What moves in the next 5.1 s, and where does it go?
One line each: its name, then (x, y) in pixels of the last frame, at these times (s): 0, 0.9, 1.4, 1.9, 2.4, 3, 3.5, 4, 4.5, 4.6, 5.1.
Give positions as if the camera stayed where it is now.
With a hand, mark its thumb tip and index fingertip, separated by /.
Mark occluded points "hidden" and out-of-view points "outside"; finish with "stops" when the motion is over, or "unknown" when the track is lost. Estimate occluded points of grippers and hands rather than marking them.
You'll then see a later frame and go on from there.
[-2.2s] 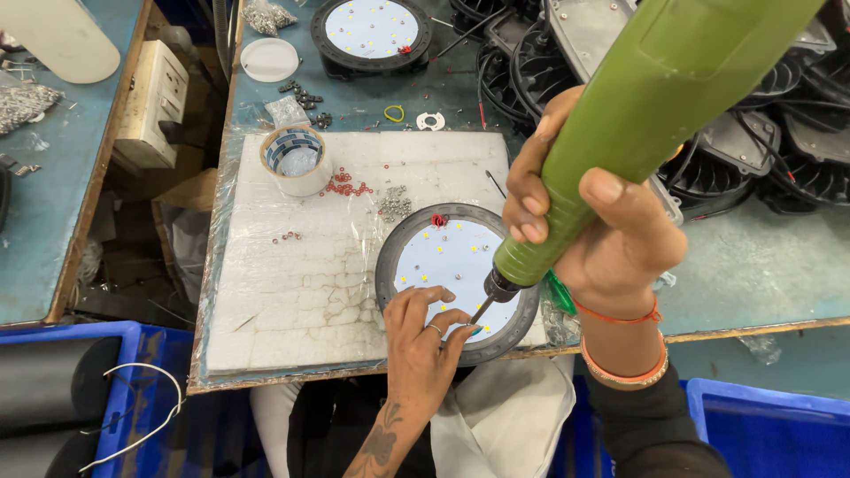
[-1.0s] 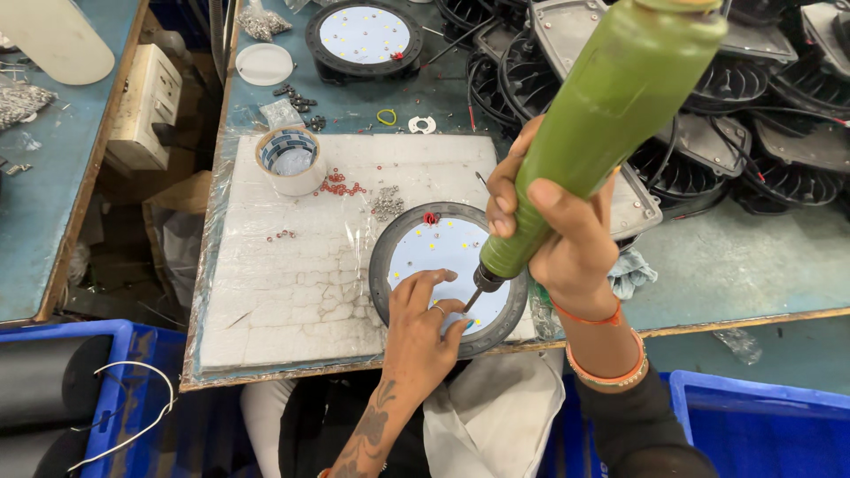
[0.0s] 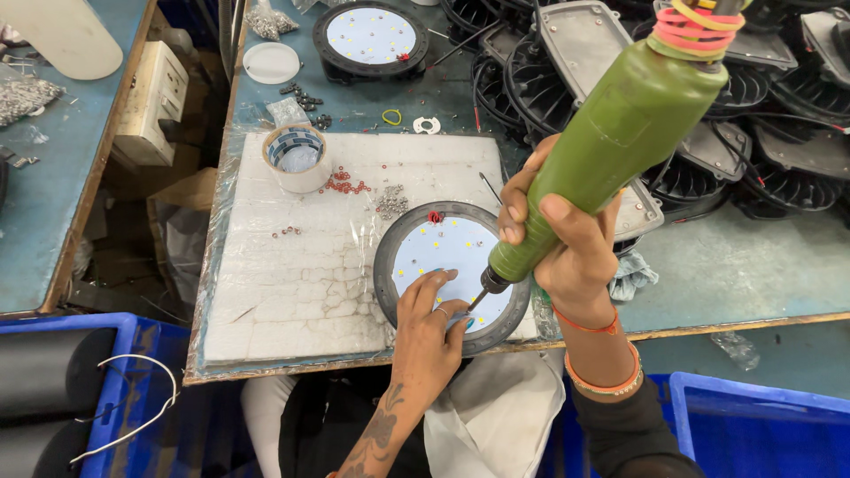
green electric screwdriver: (604, 153) (603, 171) (626, 126) (605, 83) (601, 78) (615, 74) (623, 71) (620, 70) (613, 72) (612, 73) (546, 61)
left hand: (463, 325)/(464, 310) (467, 326)/(460, 302) (391, 300)/(386, 276) (294, 256)/(287, 239) (309, 234)/(308, 230) (302, 242)/(303, 232) (290, 242)/(293, 233) (297, 241)/(306, 231) (300, 238)/(304, 233) (307, 239)/(308, 231) (386, 274)/(395, 265)
right hand: (555, 205)/(539, 170) (656, 211)/(537, 198) (722, 168)/(578, 163) (717, 96)/(591, 115) (694, 82)/(575, 102) (700, 78)/(562, 95) (695, 85)/(575, 90) (692, 80)/(569, 90) (685, 82)/(563, 84) (689, 80)/(563, 83) (627, 50)/(502, 56)

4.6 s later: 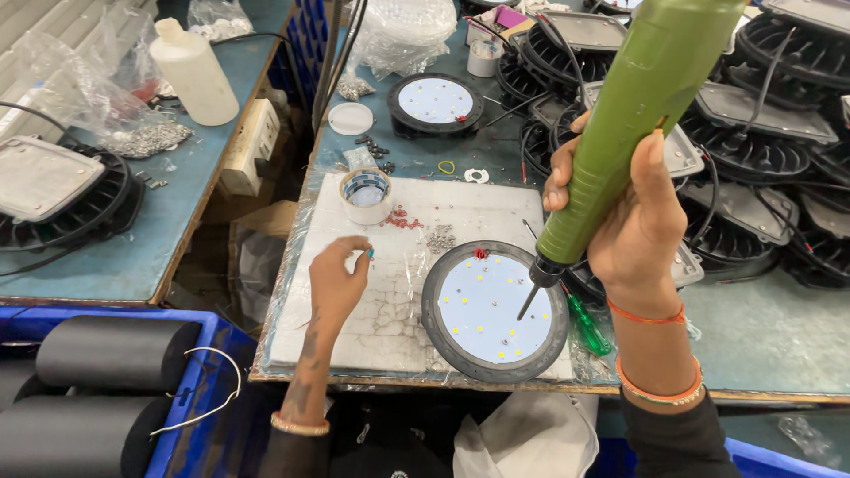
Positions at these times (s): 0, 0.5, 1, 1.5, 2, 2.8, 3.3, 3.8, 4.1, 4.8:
green electric screwdriver: (618, 130) (568, 120) (547, 114) (544, 114) (539, 133) (522, 152) (521, 158) (521, 158) (552, 133) (583, 121)
left hand: (366, 255)/(368, 248) (431, 289)/(438, 283) (443, 294)/(455, 293) (448, 305)/(455, 296) (444, 300)/(457, 293) (443, 301)/(453, 284) (443, 310)/(453, 278) (430, 291)/(426, 259) (417, 289)/(412, 259) (347, 259)/(347, 251)
right hand: (668, 136)/(584, 136) (620, 115)/(538, 116) (589, 127)/(522, 114) (586, 127)/(519, 117) (561, 151)/(511, 126) (533, 170)/(497, 144) (547, 176)/(495, 154) (553, 179)/(489, 160) (596, 150)/(520, 142) (634, 126)/(548, 133)

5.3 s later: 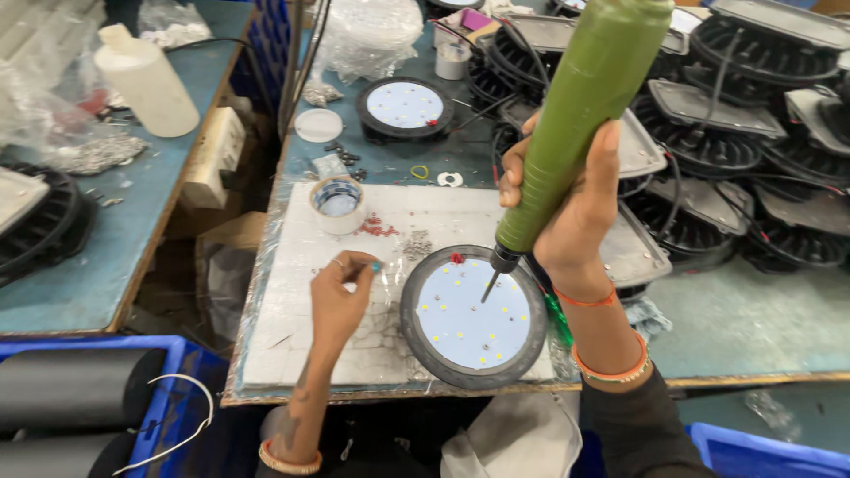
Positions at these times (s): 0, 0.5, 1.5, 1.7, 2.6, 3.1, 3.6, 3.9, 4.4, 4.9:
green electric screwdriver: (571, 126) (598, 131) (588, 152) (596, 168) (589, 186) (587, 201) (609, 219) (608, 233) (625, 233) (643, 253)
left hand: (372, 271)/(374, 263) (460, 302)/(467, 295) (479, 314)/(498, 306) (485, 314)/(504, 311) (487, 315)/(499, 307) (480, 319)/(497, 299) (481, 320)/(499, 300) (459, 302)/(465, 274) (417, 308)/(395, 283) (411, 306)/(403, 286)
right hand: (626, 129)/(534, 139) (667, 128)/(555, 135) (629, 174)/(547, 163) (633, 189)/(558, 171) (621, 211)/(556, 185) (624, 227)/(552, 201) (649, 245)/(562, 225) (650, 260)/(559, 238) (652, 250)/(567, 233) (714, 274)/(598, 246)

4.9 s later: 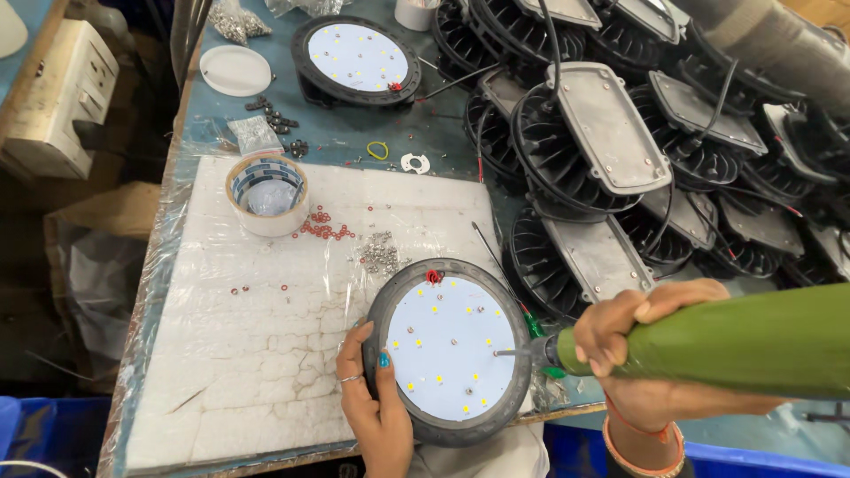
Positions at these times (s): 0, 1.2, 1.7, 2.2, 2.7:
green electric screwdriver: (717, 345) (748, 271) (733, 284) (697, 252) (727, 293)
left hand: (380, 358)/(370, 328) (486, 361)/(490, 363) (426, 370)/(431, 357) (425, 365)/(429, 350) (432, 370)/(438, 350)
right hand: (821, 396)/(652, 322) (835, 331)/(652, 285) (803, 340)/(636, 291) (767, 321)/(615, 277) (799, 364)/(631, 293)

